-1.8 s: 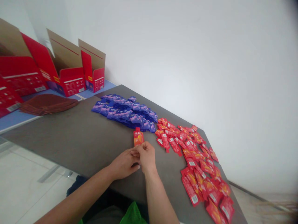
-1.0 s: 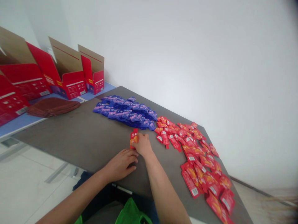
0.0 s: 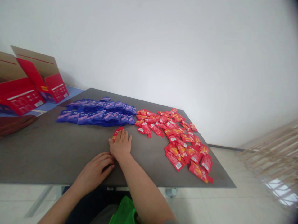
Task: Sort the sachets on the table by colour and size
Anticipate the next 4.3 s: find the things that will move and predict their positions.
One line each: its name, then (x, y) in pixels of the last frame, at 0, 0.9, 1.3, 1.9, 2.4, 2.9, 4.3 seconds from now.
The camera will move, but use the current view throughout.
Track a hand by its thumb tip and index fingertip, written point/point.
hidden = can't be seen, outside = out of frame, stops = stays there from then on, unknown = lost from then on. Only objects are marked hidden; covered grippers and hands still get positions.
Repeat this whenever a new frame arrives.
red sachet: (146, 129) (139, 128) (134, 138) (129, 132) (127, 137) stops
red sachet: hidden hidden hidden (144, 129) (142, 130) (151, 133) (136, 138)
right hand: (110, 139)/(119, 131) (146, 126)/(145, 127) (132, 130)/(134, 129) (117, 137)/(124, 131) (137, 130)/(144, 127) (149, 136)/(149, 139) (151, 125)/(152, 124)

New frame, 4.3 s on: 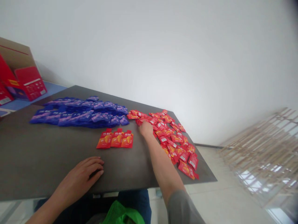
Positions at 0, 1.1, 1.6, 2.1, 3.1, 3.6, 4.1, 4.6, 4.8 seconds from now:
red sachet: (141, 123) (137, 140) stops
red sachet: hidden (149, 131) (145, 130) (147, 126) (144, 139) stops
red sachet: hidden hidden hidden hidden (165, 160) (167, 154) (163, 150) (152, 141) (154, 140)
right hand: (143, 126)/(143, 126) (138, 148)/(136, 141) (141, 130)/(150, 131) (147, 131)/(147, 131) (141, 140)/(146, 134) (170, 162)/(170, 161) (164, 150)/(166, 155) (156, 143)/(157, 144) (150, 147)/(153, 144)

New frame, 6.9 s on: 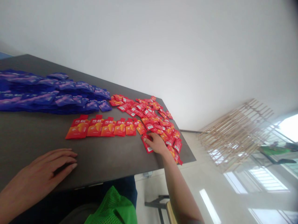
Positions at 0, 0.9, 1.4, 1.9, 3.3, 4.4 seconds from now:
large red sachet: (148, 144) (146, 143) (147, 147) (148, 152) (91, 127) (94, 129)
left hand: (73, 168)/(76, 161) (75, 168)/(77, 161) (76, 167)/(77, 161) (76, 168)/(78, 162) (77, 166)/(78, 163) (79, 166)/(80, 165)
right hand: (144, 140)/(147, 136) (143, 145)/(149, 142) (138, 135)/(141, 131) (148, 156)/(154, 155) (87, 139)/(94, 134) (107, 129)/(104, 127)

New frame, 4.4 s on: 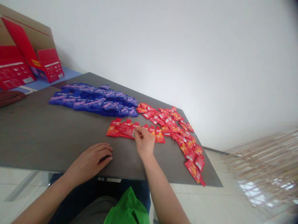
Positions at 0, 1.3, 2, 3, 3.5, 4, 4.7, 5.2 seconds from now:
large red sachet: (127, 129) (121, 127) stops
large red sachet: hidden hidden (176, 130) (130, 130) stops
large red sachet: hidden hidden (168, 130) (168, 130) (167, 130) (157, 130) (140, 130) (140, 130)
right hand: (136, 131)/(133, 129) (163, 127)/(165, 130) (174, 131)/(177, 132) (133, 128)/(136, 130) (166, 132)/(172, 134) unknown

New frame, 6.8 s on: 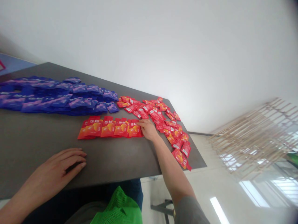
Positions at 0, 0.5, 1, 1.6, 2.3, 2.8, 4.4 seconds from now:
right hand: (141, 126)/(135, 124) (147, 124)/(147, 123) (165, 126)/(163, 126) (165, 127)/(164, 127) (163, 124)/(163, 125) (161, 124)/(160, 125) (158, 119)/(160, 121)

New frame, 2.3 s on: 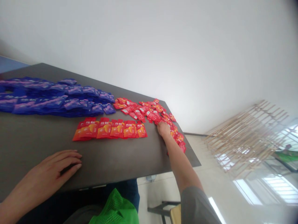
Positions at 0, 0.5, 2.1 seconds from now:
right hand: (160, 126)/(159, 127) (158, 126)/(157, 126) (154, 121)/(157, 123)

